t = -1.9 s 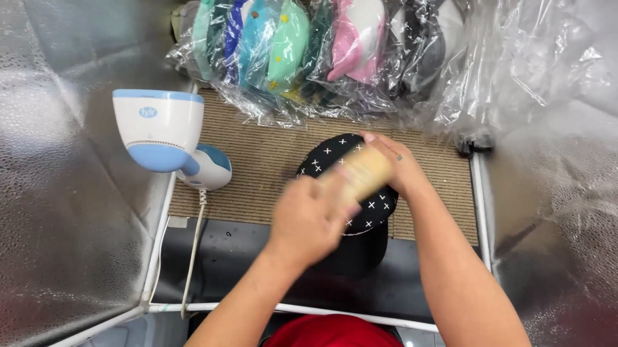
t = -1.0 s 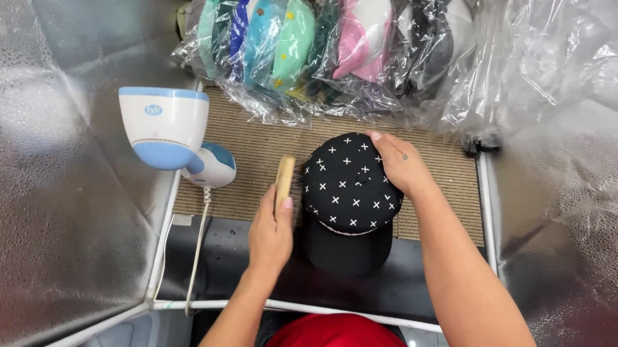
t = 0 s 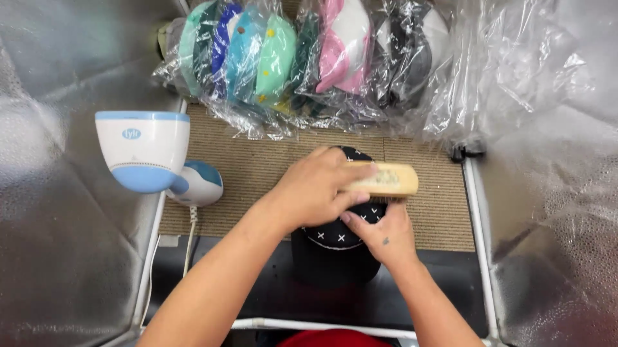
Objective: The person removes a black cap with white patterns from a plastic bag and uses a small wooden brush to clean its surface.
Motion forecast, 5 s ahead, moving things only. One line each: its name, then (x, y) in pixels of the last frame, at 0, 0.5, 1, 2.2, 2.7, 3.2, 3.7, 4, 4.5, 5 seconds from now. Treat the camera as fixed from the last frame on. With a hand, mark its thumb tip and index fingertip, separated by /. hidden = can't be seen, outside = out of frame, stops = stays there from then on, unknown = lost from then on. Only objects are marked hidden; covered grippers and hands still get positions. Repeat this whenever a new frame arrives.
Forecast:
small wooden brush: (377, 180) (371, 162) (319, 135) (281, 182) (265, 199) (285, 219) (294, 202) (347, 272) (249, 233) (260, 229)
left hand: (363, 175)/(361, 156) (353, 165)/(360, 145) (324, 146)/(318, 134) (286, 200)/(275, 187) (283, 223)/(255, 200) (290, 237)/(265, 214) (300, 229)/(269, 202) (325, 272)/(329, 255) (238, 248)/(238, 232) (254, 238)/(256, 225)
right hand: (344, 215)/(391, 177) (342, 210)/(393, 173) (341, 211)/(392, 171) (365, 199)/(393, 173) (325, 144)/(323, 145) (330, 143)/(328, 144) stops

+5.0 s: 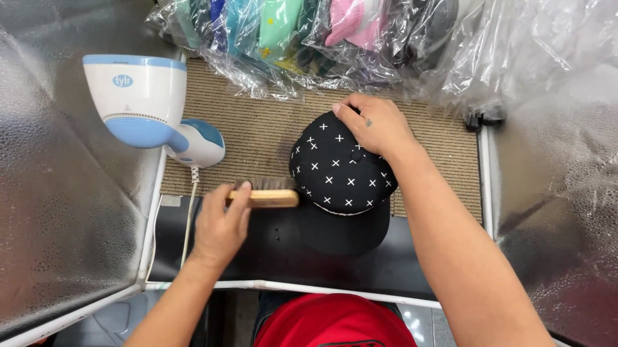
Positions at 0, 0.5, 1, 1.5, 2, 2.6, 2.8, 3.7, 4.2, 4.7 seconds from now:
small wooden brush: (262, 197) (304, 221) (315, 227) (362, 242) (324, 227) (260, 204) (351, 230) (289, 187) (272, 176) (328, 153)
left hand: (256, 206)/(258, 193) (286, 223)/(296, 212) (298, 224)/(290, 224) (337, 249)/(328, 218) (297, 220)/(301, 211) (248, 204)/(252, 189) (314, 238)/(320, 206) (297, 205)/(275, 189) (279, 187)/(258, 170) (318, 174)/(302, 138)

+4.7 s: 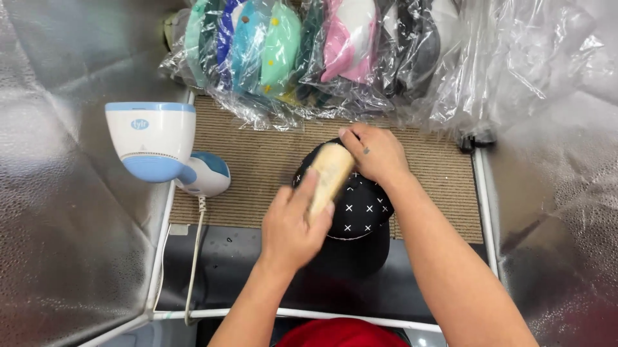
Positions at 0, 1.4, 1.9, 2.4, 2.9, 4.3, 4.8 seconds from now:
small wooden brush: (326, 179) (329, 163) (346, 135) (363, 127) (411, 157) (383, 205) (407, 237)
left hand: (318, 200)/(302, 167) (373, 227)/(358, 201) (372, 228)/(357, 203) (370, 228)/(357, 204) (338, 196)/(338, 187) (343, 130)/(328, 142) (344, 128)/(327, 142)
right hand: (344, 131)/(346, 138) (342, 163)/(340, 147) (351, 147)/(349, 135) (363, 140)/(366, 139) (409, 165)/(411, 148) (395, 226)/(409, 198) (396, 251)/(422, 229)

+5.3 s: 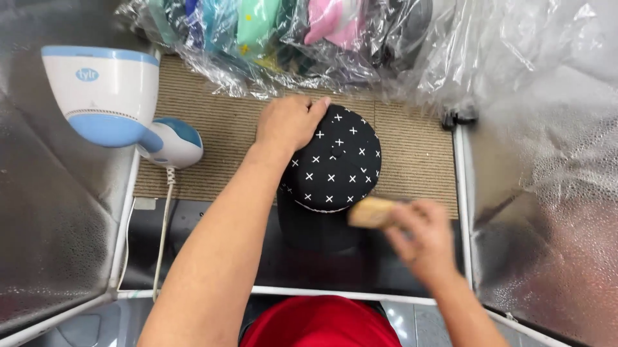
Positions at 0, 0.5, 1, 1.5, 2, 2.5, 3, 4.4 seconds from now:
small wooden brush: (381, 214) (350, 250) (371, 253) (283, 234) (362, 240) (390, 221) (278, 259) (408, 198)
right hand: (385, 229)/(389, 213) (362, 265)/(365, 230) (372, 266)/(380, 230) (283, 251)/(287, 218) (367, 258)/(376, 234) (388, 238)/(395, 208) (269, 269)/(272, 233) (405, 212)/(404, 201)

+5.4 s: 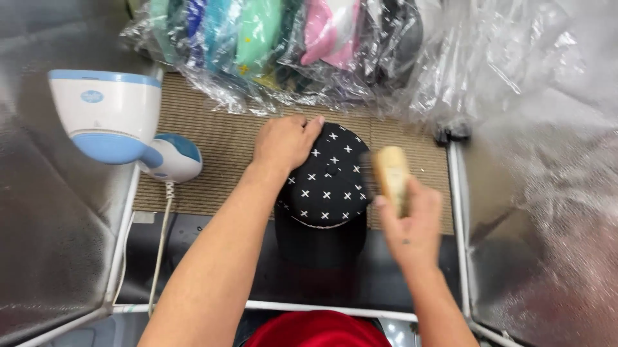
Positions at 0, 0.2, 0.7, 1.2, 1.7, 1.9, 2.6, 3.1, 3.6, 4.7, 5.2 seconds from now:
small wooden brush: (391, 181) (335, 215) (354, 166) (376, 131) (345, 147) (366, 131) (382, 160) (354, 129) (382, 192) (388, 177) (378, 168)
left hand: (324, 117)/(306, 131) (322, 116)/(305, 130) (320, 117)/(307, 129) (307, 113)/(302, 124) (300, 118)/(294, 99) (297, 115)/(292, 101) (309, 112)/(301, 114) (304, 123)/(300, 130) (304, 125)/(299, 135) stops
right hand: (376, 209)/(402, 185) (343, 228)/(358, 198) (365, 182)/(373, 157) (379, 136)/(381, 129) (354, 158)/(355, 137) (369, 136)/(363, 131) (388, 155)/(386, 149) (361, 137)/(360, 125) (386, 198)/(389, 185) (389, 193)/(394, 182) (381, 188)/(390, 170)

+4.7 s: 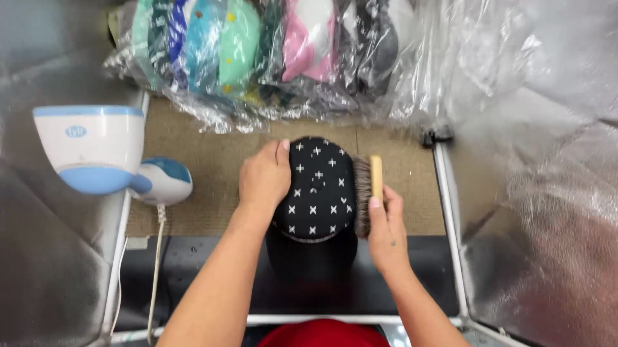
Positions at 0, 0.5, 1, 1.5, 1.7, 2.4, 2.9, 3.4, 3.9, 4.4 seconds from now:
small wooden brush: (372, 191) (361, 184) (368, 197) (378, 215) (371, 217) (390, 216) (277, 277) (339, 276) (329, 268) (320, 259)
left hand: (285, 146)/(284, 158) (284, 146)/(283, 158) (284, 146)/(283, 160) (285, 148)/(281, 150) (295, 140)/(292, 152) (297, 137)/(296, 148) (299, 137)/(296, 153) (300, 137)/(296, 156) (300, 139)/(296, 146) (300, 139)/(296, 147)
right hand: (374, 207)/(379, 195) (365, 203)/(373, 184) (356, 170)/(355, 169) (379, 231)/(387, 204) (378, 227)/(386, 207) (378, 240)/(396, 219) (281, 296)/(279, 273) (349, 299)/(355, 267) (347, 273)/(342, 264) (341, 252)/(344, 257)

